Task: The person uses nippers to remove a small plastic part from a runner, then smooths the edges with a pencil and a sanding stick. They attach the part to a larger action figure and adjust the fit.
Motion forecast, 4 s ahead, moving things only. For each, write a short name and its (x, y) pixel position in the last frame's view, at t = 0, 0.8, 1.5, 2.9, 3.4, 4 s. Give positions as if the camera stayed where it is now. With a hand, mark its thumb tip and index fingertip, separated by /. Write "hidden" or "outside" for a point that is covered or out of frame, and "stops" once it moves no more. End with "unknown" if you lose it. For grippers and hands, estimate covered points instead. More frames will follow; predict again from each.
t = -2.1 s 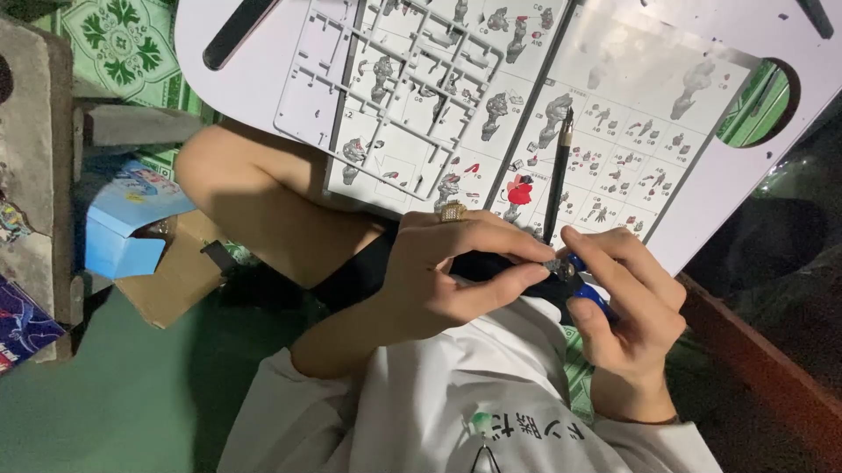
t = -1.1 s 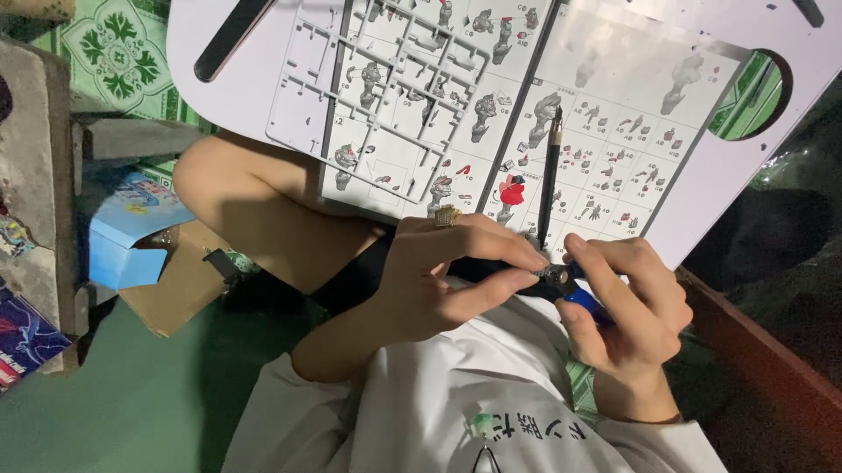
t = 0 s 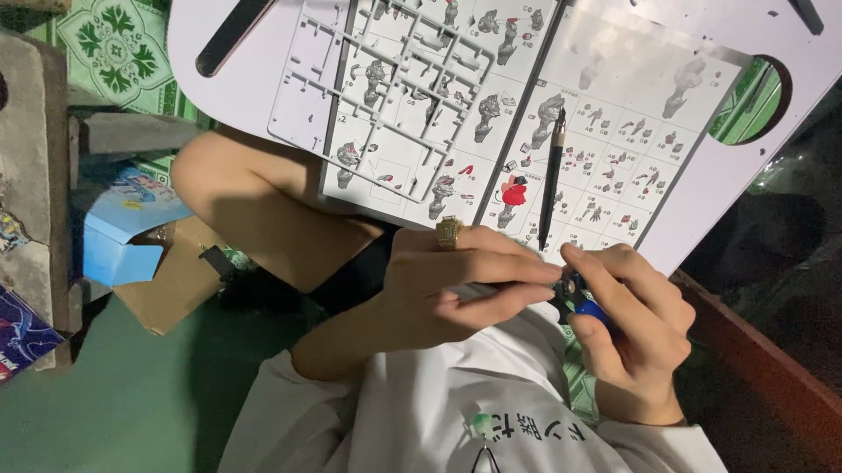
blue-handled nippers: (588, 309) (581, 304) (575, 301) (571, 298) (572, 305) (632, 237)
small grey plastic part: (558, 286) (539, 280) (541, 276) (534, 269) (542, 283) (528, 283)
left hand: (538, 285)/(546, 276) (532, 303)/(526, 280) (539, 295)/(529, 270) (526, 276)/(525, 259) (526, 282)/(523, 275) (524, 292)/(512, 274)
right hand: (564, 312)/(569, 252) (556, 306)/(574, 242) (556, 302)/(570, 241) (550, 307)/(553, 243) (547, 311)/(553, 255) (613, 231)/(635, 184)

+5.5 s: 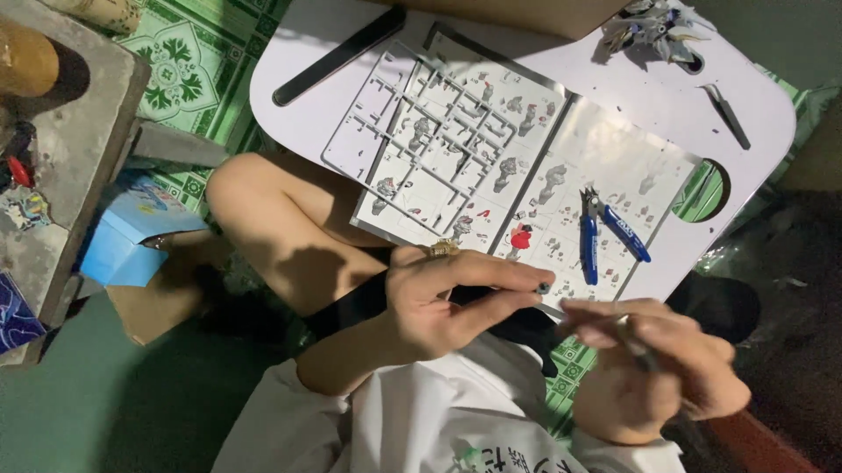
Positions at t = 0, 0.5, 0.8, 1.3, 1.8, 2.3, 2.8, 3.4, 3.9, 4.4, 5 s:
black pencil-like hobby knife: (642, 355) (607, 363) (615, 367) (645, 378) (651, 376) (647, 373) (640, 366) (651, 353) (627, 375) stops
small grey plastic part: (543, 288) (547, 300) (556, 302) (581, 305) (589, 304) (586, 303) (579, 300) (572, 295) (567, 310) (564, 316) (567, 320)
left hand: (531, 304)/(527, 287) (540, 314)/(523, 291) (544, 315)/(533, 295) (570, 317)/(558, 299) (577, 310)/(570, 295) (571, 313)/(567, 298) (567, 308)/(563, 297) (561, 310)/(554, 307) (557, 329)/(558, 324) (558, 331)/(558, 333) (554, 339)/(564, 334)
right hand: (656, 375)/(642, 326) (586, 354)/(603, 335) (581, 347)/(600, 334) (597, 344)/(616, 329) (603, 348)/(621, 329) (601, 346)/(616, 330) (594, 346)/(610, 328) (615, 342)/(633, 329) (583, 355)/(599, 337) (579, 357)/(595, 338) (581, 362)/(598, 341)

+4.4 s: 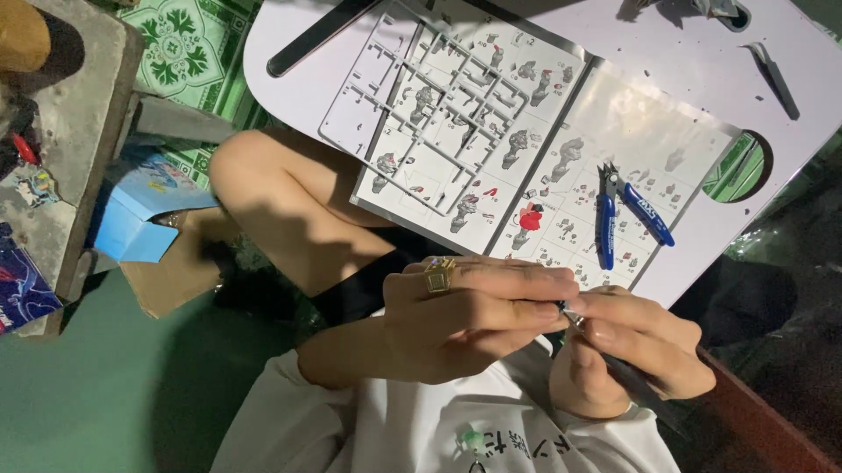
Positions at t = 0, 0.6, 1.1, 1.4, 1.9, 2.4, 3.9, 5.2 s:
black pencil-like hobby knife: (624, 374) (627, 376) (627, 371) (638, 362) (636, 368) (639, 375) (638, 363) (679, 279)
small grey plastic part: (560, 306) (564, 311) (564, 308) (570, 304) (569, 301) (573, 304) (567, 300) (531, 253)
left hand: (554, 322)/(552, 325) (548, 330)/(558, 327) (546, 326)/(555, 326) (546, 313)/(555, 313) (545, 324)/(553, 319) (548, 326)/(559, 325) (549, 319)/(554, 304) (520, 273)/(518, 253)
right hand: (580, 348)/(597, 329) (582, 352)/(601, 332) (582, 344)/(600, 326) (608, 342)/(620, 320) (609, 359)/(604, 324) (611, 357)/(607, 326) (622, 349)/(606, 321) (644, 199)/(653, 190)

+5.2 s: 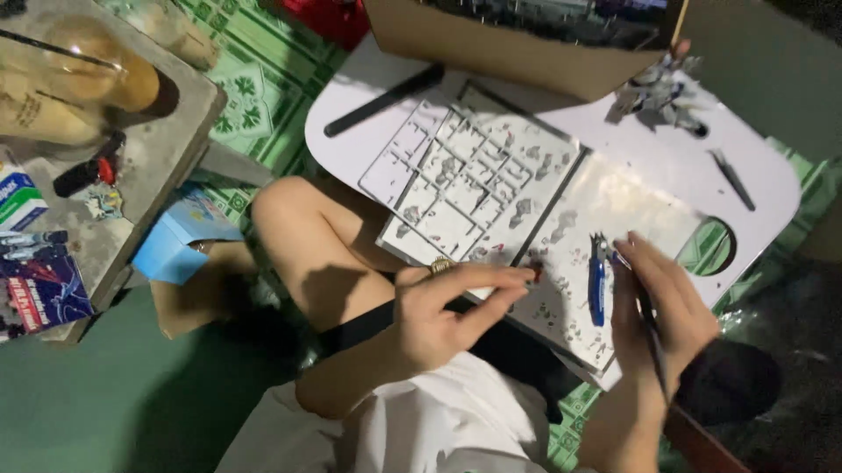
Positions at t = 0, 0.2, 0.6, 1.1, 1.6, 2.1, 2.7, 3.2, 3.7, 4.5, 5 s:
black pencil-like hobby knife: (650, 326) (604, 283) (570, 249) stops
black sanding stick: (384, 100) (384, 100) (384, 100) (384, 100) (345, 135) (471, 260) (587, 336) stops
small grey plastic part: (529, 281) (521, 268) (462, 257) (366, 241) (316, 264) (360, 277) (518, 301) (526, 304) stops
left hand: (520, 299)/(519, 278) (517, 273)/(518, 266) (459, 261)/(456, 254) (362, 252)/(361, 239) (313, 273)/(313, 263) (361, 284)/(339, 273) (503, 307)/(507, 292) (509, 315)/(514, 294) stops
right hand: (619, 260)/(624, 251) (623, 256)/(608, 228) (665, 255)/(668, 215) (602, 241)/(600, 217) (360, 137)/(346, 125) (459, 254)/(440, 246) (562, 323)/(559, 315) (563, 323)/(566, 321) (560, 335)/(559, 326) (554, 332)/(553, 322) (560, 333)/(561, 323)

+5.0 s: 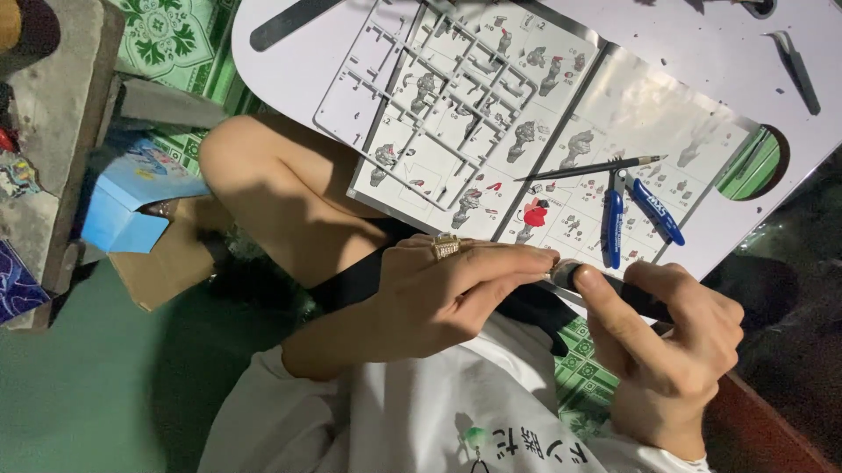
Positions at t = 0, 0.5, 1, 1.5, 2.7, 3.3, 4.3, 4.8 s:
black sanding stick: (624, 293) (641, 299) (623, 295) (626, 298) (625, 299) (628, 290) (617, 291) (620, 299)
left hand: (530, 274)/(530, 252) (542, 279)/(537, 257) (532, 280)/(540, 262) (532, 276)/(539, 268) (533, 274)/(542, 261) (531, 272)/(541, 256) (528, 271)/(537, 255) (527, 276)/(537, 265)
right hand: (584, 280)/(587, 273) (594, 281)/(597, 276) (577, 290)/(575, 280) (582, 292)/(571, 275) (579, 299)/(575, 280) (579, 288)/(582, 267) (573, 297)/(567, 269) (603, 300)/(577, 269)

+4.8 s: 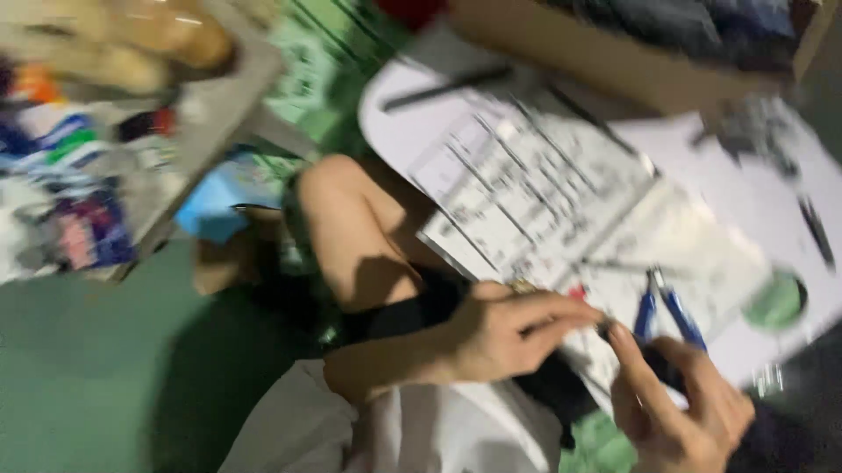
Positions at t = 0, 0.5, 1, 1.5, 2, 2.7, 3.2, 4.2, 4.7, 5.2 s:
black sanding stick: (655, 363) (659, 344) (653, 357) (693, 376) (712, 368) (679, 362) (671, 357) (624, 370) (656, 344) (645, 338)
small grey plastic part: (600, 322) (582, 317) (602, 320) (625, 337) (623, 341) (619, 349) (618, 339) (564, 317) hidden hidden
left hand: (577, 324)/(590, 314) (563, 318)/(571, 311) (583, 320)/(596, 311) (607, 339)/(615, 324) (608, 343)/(613, 328) (607, 345)/(622, 339) (603, 342)/(614, 329) (548, 326)/(557, 317) (584, 296)/(598, 296) (567, 274)/(579, 272)
right hand: (635, 368)/(617, 332) (628, 340)/(615, 310) (617, 348)/(617, 328) (633, 367)/(652, 319) (650, 349)/(660, 324) (623, 359)/(619, 349) (667, 374)/(690, 319) (589, 360)/(596, 336) (643, 340)/(662, 313) (635, 335)/(652, 308)

